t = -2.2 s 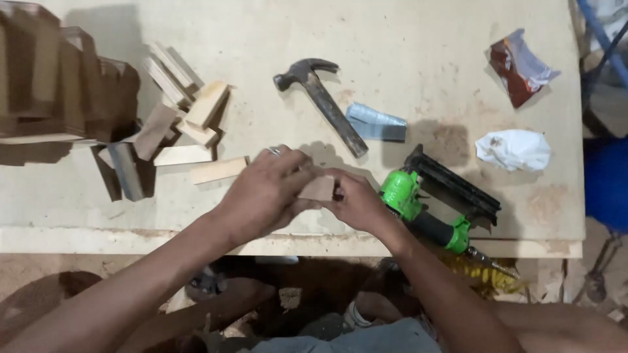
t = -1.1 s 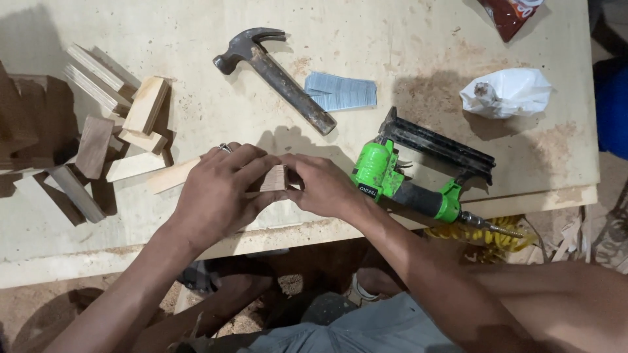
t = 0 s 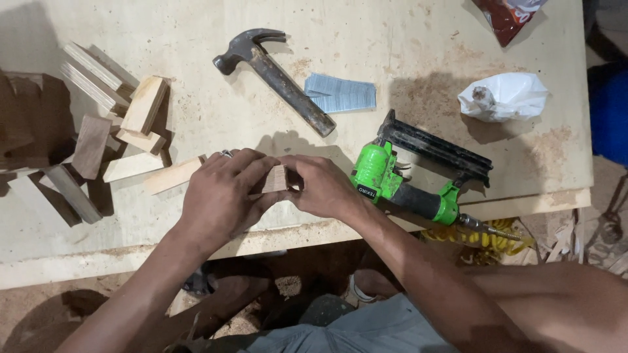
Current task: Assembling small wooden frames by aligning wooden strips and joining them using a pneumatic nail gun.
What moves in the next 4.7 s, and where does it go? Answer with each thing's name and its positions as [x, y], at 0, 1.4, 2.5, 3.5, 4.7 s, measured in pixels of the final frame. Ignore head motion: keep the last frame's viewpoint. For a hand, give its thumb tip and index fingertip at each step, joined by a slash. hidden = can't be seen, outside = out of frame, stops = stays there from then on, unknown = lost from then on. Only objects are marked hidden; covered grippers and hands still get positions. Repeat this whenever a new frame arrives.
green pneumatic nail gun: [416, 180] [417, 151] [343, 157] [344, 131] [416, 169]
small square wooden frame: [276, 179] [281, 175] [278, 179] [281, 181] [235, 169]
left hand: [279, 193]/[275, 165] [292, 198]/[274, 176] [294, 199]/[276, 172] [291, 191]/[277, 177] [226, 155]/[186, 124]
right hand: [276, 194]/[271, 166] [436, 216]/[397, 149] [381, 207]/[392, 193] [371, 189]/[380, 189] [262, 196]/[252, 158]

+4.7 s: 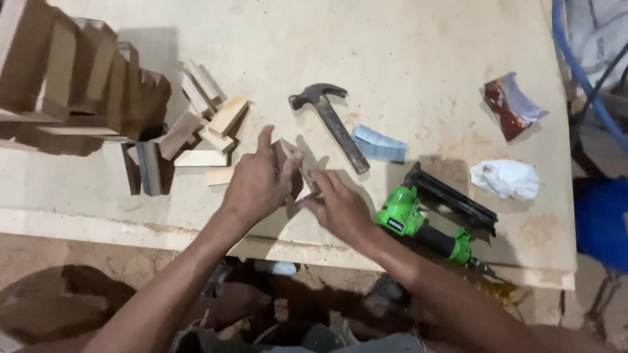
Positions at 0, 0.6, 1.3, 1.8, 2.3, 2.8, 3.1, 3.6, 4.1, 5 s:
green pneumatic nail gun: [430, 218] [430, 218] [430, 218] [430, 218] [430, 218] [430, 218] [430, 218] [422, 215] [441, 190] [367, 154]
small square wooden frame: [297, 175] [320, 178] [315, 175] [314, 176] [316, 173] [315, 176] stops
left hand: [306, 158]/[276, 132] [326, 191]/[332, 164] [320, 188]/[319, 164] [314, 190]/[318, 164] [320, 187]/[320, 162] [321, 186]/[321, 164] [322, 187]/[320, 164] [322, 189]/[318, 167] [326, 190]/[303, 180] [326, 192]/[305, 181]
right hand: [306, 204]/[308, 171] [321, 188]/[322, 177] [320, 183]/[317, 165] [321, 186]/[320, 157] [326, 210]/[327, 178] [323, 199]/[325, 166] [329, 196]/[325, 173] [404, 263]/[429, 196] [445, 228]/[448, 216] [383, 189]/[381, 184]

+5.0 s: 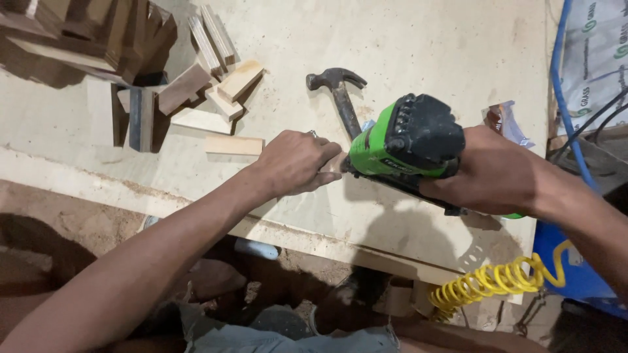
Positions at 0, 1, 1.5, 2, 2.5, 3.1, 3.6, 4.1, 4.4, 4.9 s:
green pneumatic nail gun: [407, 147] [438, 182] [411, 216] [420, 219] [429, 225] stops
white plastic glue bag: [495, 195] [495, 195] [495, 195] [495, 195] [495, 195] [486, 191] [466, 230] [455, 231] [460, 210] [473, 203]
small square wooden frame: [334, 165] [335, 153] outside hidden hidden hidden hidden hidden hidden hidden
dark-faced wooden strip: [141, 120] [141, 120] [141, 120] [141, 120] [133, 105] [395, 198] [389, 213] [389, 217] [377, 204] [355, 168]
left hand: [341, 179]/[321, 163] [352, 173]/[362, 154] outside outside [156, 118]/[133, 115] [415, 204]/[416, 207] [406, 226]/[407, 211] [401, 231]/[401, 208] [385, 218]/[393, 204] [344, 162]/[360, 132]
right hand: [420, 185]/[414, 180] [448, 218]/[448, 198] [420, 244]/[430, 196] [413, 244]/[436, 189] [442, 216]/[444, 206] [498, 191]/[510, 182] [442, 231]/[446, 216] [438, 234]/[449, 223] [436, 218]/[453, 231] [461, 190]/[487, 172]

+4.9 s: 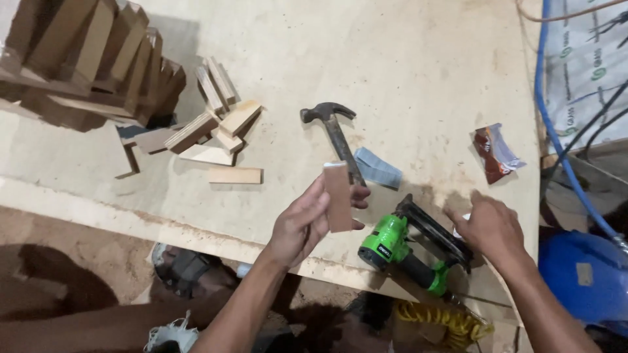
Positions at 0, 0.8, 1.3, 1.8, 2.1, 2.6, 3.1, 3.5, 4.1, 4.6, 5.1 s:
white plastic glue bag: [463, 226] [484, 228] stops
dark-faced wooden strip: [338, 197] [338, 194] [320, 193] [325, 194] [322, 195] [321, 197] [325, 195] [330, 193] [319, 202] [325, 207] [324, 206]
light wooden strip: [235, 176] [237, 170] [275, 210] [280, 202] [281, 200] [281, 201] [265, 222] [256, 242] [243, 182] [311, 202] [312, 202]
left hand: [325, 193]/[341, 165] [264, 189]/[258, 163] [251, 168]/[301, 185] [270, 177]/[283, 157] [270, 184]/[281, 153] [295, 199]/[289, 155] [231, 184]/[285, 206] [217, 196]/[306, 233] [268, 182]/[239, 165] [313, 219]/[317, 194] [314, 216]/[319, 193]
right hand: [449, 214]/[474, 195] [348, 190]/[318, 171] [317, 207]/[325, 183] [320, 207]/[326, 185] [315, 210]/[322, 184] [315, 211]/[320, 184] [318, 211]/[325, 186] [322, 214]/[325, 197] [313, 216]/[322, 190] [310, 216]/[314, 190] [311, 217]/[315, 192]

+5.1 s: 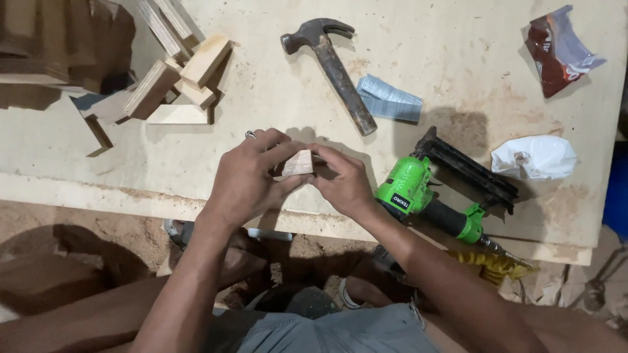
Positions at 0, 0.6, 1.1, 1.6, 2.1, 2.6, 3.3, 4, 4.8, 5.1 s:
green pneumatic nail gun: [440, 194] [440, 194] [440, 194] [440, 194] [414, 187] [437, 185] [354, 153] [341, 152] [377, 193] [376, 204]
dark-faced wooden strip: [318, 162] [318, 161] [317, 161] [317, 161] hidden hidden hidden hidden [276, 149] [279, 130]
light wooden strip: [297, 163] [298, 163] [299, 163] [298, 162] [305, 163] [314, 161] [310, 164] [313, 161] [244, 167] [249, 157]
left hand: [301, 179]/[303, 150] [298, 180]/[301, 152] [301, 182]/[306, 151] [301, 182]/[305, 151] [307, 182]/[307, 153] [308, 184]/[299, 168] [309, 172]/[307, 160] [316, 180]/[305, 158] [245, 131]/[242, 144] [230, 106]/[229, 124]
right hand: [305, 177]/[305, 147] [308, 174]/[305, 149] [305, 174]/[305, 148] [303, 173]/[302, 146] [395, 182]/[405, 158] [427, 225]/[448, 160] [378, 195]/[384, 181] [382, 185]/[389, 183] [394, 219]/[405, 162] [390, 231]/[397, 168]

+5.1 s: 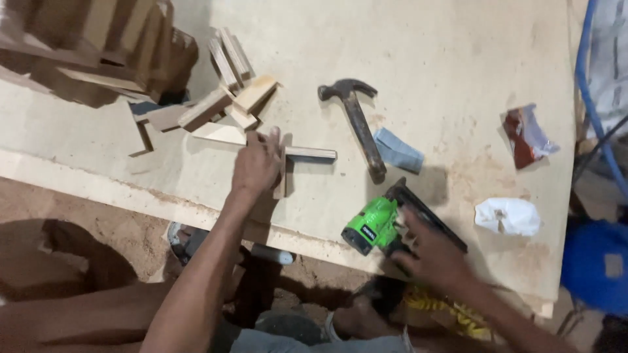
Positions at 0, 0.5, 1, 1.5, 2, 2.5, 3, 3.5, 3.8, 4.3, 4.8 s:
green pneumatic nail gun: [394, 226] [410, 227] stops
white plastic glue bag: [507, 217] [496, 213] [522, 199] [478, 208] [437, 261] [435, 275] [435, 279] [495, 217] [496, 224] stops
dark-faced wooden strip: [311, 155] [312, 155] [309, 144] [309, 144] [309, 144] [309, 144] [309, 144] [309, 144] [309, 144] [310, 140] hidden
light wooden strip: [281, 175] [281, 179] [300, 178] [300, 178] [300, 178] [300, 178] [300, 178] [300, 178] [300, 178] [304, 178] [308, 178]
pale angled wooden strip: [219, 133] [219, 133] [206, 130] [229, 110] [330, 212] [355, 242] [360, 253] [349, 192] [362, 195] [379, 166] [330, 180]
left hand: [276, 129]/[266, 144] [271, 186]/[294, 167] [256, 148]/[256, 126] [240, 113]/[227, 104] [316, 220]/[336, 209] [344, 250]/[370, 227] [349, 257]/[378, 236] [331, 203]/[375, 202] [365, 219]/[369, 190] [298, 212]/[324, 174] [323, 195]/[320, 162]
right hand: [393, 257]/[403, 203] [492, 235]/[494, 199] [537, 197]/[537, 175] [493, 179]/[477, 185] [423, 256]/[423, 229] [414, 279]/[423, 265] [420, 279]/[428, 274] [472, 210]/[485, 220] [448, 212]/[460, 174] [394, 168]/[358, 158] [331, 196]/[328, 169]

